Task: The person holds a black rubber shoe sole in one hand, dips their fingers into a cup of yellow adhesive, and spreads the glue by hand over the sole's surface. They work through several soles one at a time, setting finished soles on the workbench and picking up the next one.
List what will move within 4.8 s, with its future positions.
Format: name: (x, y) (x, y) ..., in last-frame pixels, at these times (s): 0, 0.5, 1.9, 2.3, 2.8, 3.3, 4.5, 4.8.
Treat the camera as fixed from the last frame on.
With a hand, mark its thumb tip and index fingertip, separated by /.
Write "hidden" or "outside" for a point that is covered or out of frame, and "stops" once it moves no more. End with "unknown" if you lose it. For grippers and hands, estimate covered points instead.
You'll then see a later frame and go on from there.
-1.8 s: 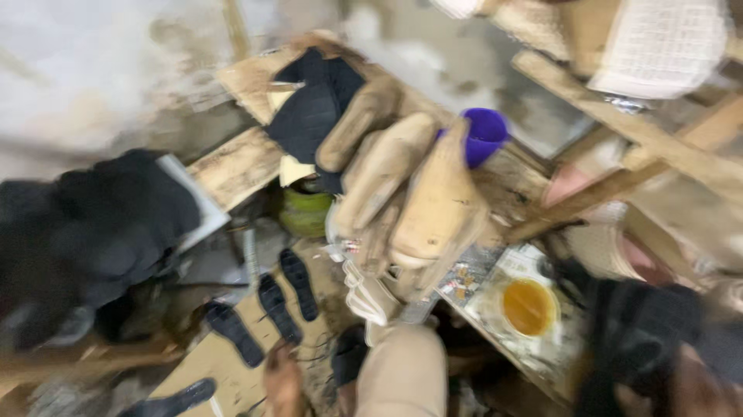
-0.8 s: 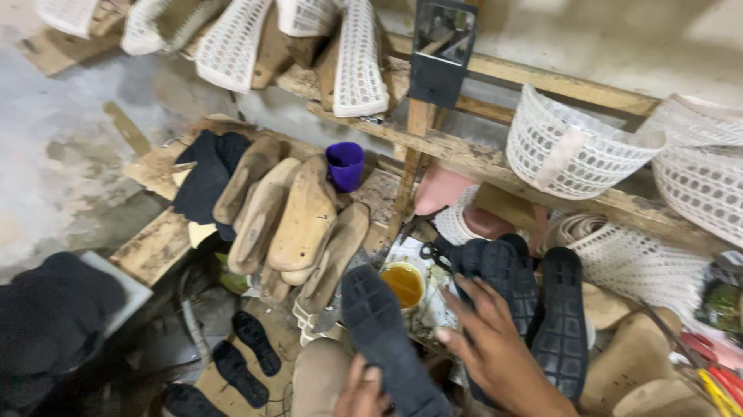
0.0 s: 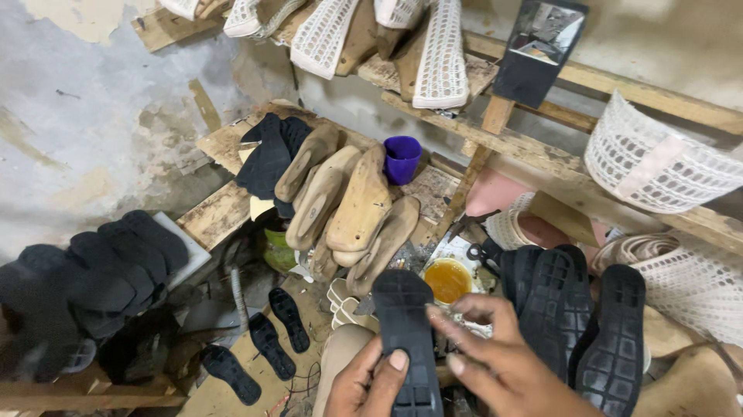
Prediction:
black rubber shoe sole: (409, 353) (412, 342) (369, 321) (441, 321) (422, 365) (416, 367) (430, 375) (416, 364)
left hand: (401, 356)/(409, 324) (408, 344)/(418, 320) (411, 347)/(341, 297) (411, 352)/(367, 283) (420, 329)/(401, 295) (418, 388)/(405, 325) (419, 409)/(420, 336) (406, 389)/(407, 326)
right hand: (459, 366)/(438, 321) (452, 390)/(444, 380) (452, 391)/(443, 368) (516, 363)/(508, 342) (451, 399)/(467, 312) (444, 315)/(447, 274) (510, 327)/(468, 324) (487, 366)/(436, 366)

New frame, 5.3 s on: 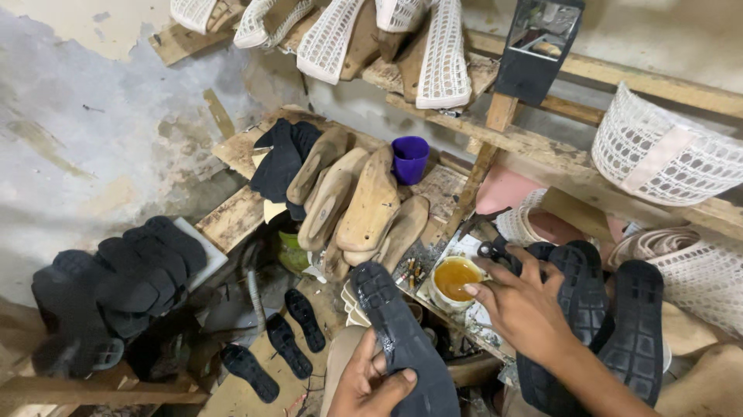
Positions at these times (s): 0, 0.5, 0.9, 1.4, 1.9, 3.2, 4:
black rubber shoe sole: (404, 347) (448, 348) (439, 350) (444, 349) (412, 330) (385, 264) (417, 336)
left hand: (408, 373)/(399, 316) (448, 401)/(448, 329) (437, 380)/(437, 322) (450, 383)/(433, 302) (433, 361)/(399, 280) (356, 308)/(311, 254) (420, 313)/(411, 277)
right hand: (477, 295)/(476, 276) (498, 314)/(469, 294) (503, 363)/(474, 352) (493, 332)/(459, 317) (505, 357)/(485, 369) (453, 308)/(457, 272) (496, 288)/(472, 287)

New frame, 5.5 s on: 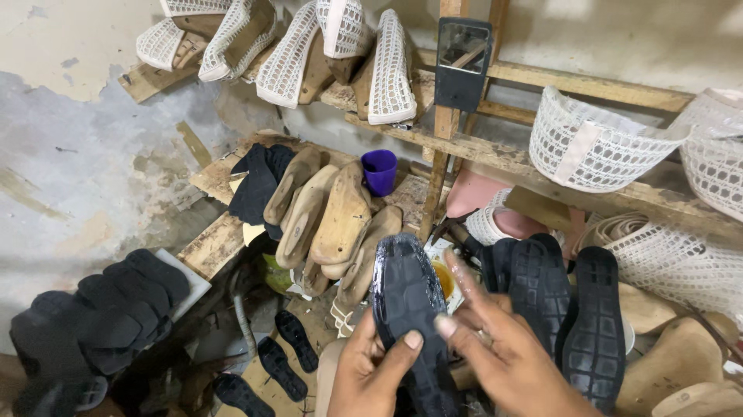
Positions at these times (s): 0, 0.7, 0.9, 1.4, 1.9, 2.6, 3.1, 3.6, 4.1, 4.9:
black rubber shoe sole: (412, 324) (391, 331) (389, 335) (390, 381) (415, 364) (383, 353) (385, 366) (394, 353) (412, 353) (374, 336)
left hand: (415, 334)/(410, 289) (395, 340)/(392, 302) (389, 342)/(387, 303) (397, 405)/(387, 350) (416, 406)/(399, 322) (351, 338)/(351, 306) (322, 353)/(383, 318) (324, 340)/(391, 302) (321, 335)/(406, 298) (289, 322)/(365, 278)
right hand: (450, 334)/(458, 269) (464, 350)/(422, 349) (447, 358)/(417, 351) (440, 295)/(436, 282) (480, 347)/(404, 339) (433, 381)/(418, 317) (426, 311)/(433, 284) (443, 379)/(391, 367) (477, 326)/(409, 291) outside/(388, 408)

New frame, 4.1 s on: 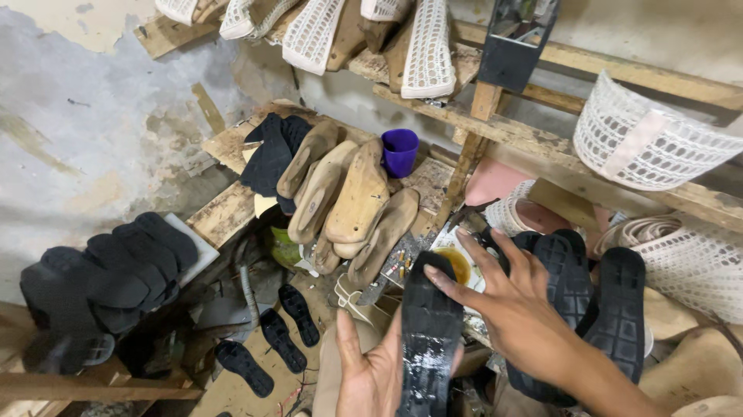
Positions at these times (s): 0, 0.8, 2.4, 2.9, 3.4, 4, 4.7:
black rubber shoe sole: (430, 342) (395, 319) (229, 387) stops
black rubber shoe sole: (616, 322) (616, 322) hidden (610, 296) (624, 316) (496, 318) (364, 321)
left hand: (335, 314)/(424, 284) (304, 299)/(385, 260) (198, 416)/(217, 410) (265, 343)/(265, 338) (551, 387)/(527, 344) (490, 380)/(501, 359) (379, 359)/(371, 328)
right hand: (493, 318)/(427, 278) (435, 409)/(401, 395) unknown

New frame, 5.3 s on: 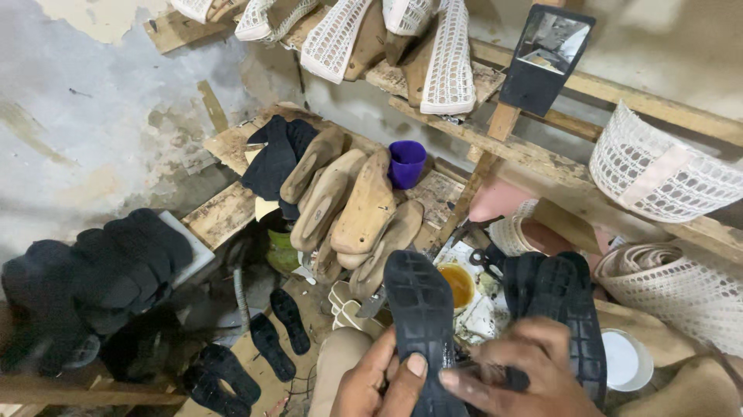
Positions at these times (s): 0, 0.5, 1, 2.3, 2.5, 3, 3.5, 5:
black rubber shoe sole: (423, 342) (423, 357) (424, 352) (428, 360) (450, 378) (432, 365) (399, 369) (437, 388)
left hand: (418, 360)/(421, 315) (412, 350)/(414, 310) (428, 374)/(416, 314) (440, 367)/(398, 304) (468, 388)/(446, 335) (428, 382)/(409, 323) (399, 412)/(384, 340) outside/(425, 350)
right hand: (478, 380)/(452, 364) (477, 377)/(456, 359) (480, 396)/(465, 388) (517, 374)/(509, 362) (499, 365)/(468, 366) (470, 371)/(488, 302) (459, 303)/(458, 282) (497, 375)/(456, 360)

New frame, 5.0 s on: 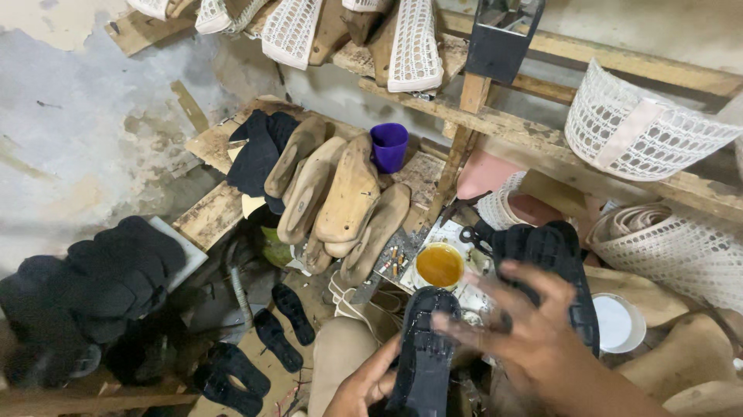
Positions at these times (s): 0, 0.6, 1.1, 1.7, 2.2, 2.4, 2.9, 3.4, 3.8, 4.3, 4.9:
black rubber shoe sole: (425, 365) (378, 343) (390, 330) (431, 341) (432, 341) (436, 339) (418, 338) (402, 331) (370, 306) (353, 295) (436, 329)
left hand: (400, 398)/(414, 329) (385, 357)/(373, 313) (406, 380)/(391, 315) (417, 374)/(432, 330) (437, 393)/(423, 315) (443, 395)/(433, 311) (428, 371)/(408, 294) (420, 356)/(391, 283) (407, 326)/(360, 264) (398, 320)/(330, 267) (441, 326)/(421, 278)
right hand: (480, 347)/(436, 336) (447, 297)/(438, 260) (461, 290)/(446, 290) (482, 329)/(450, 320) (487, 327)/(470, 321) (488, 324)/(456, 315) (486, 363)/(475, 358) (486, 353)/(453, 346) (465, 385)/(457, 375) (450, 372)/(437, 355) (514, 327)/(502, 314)

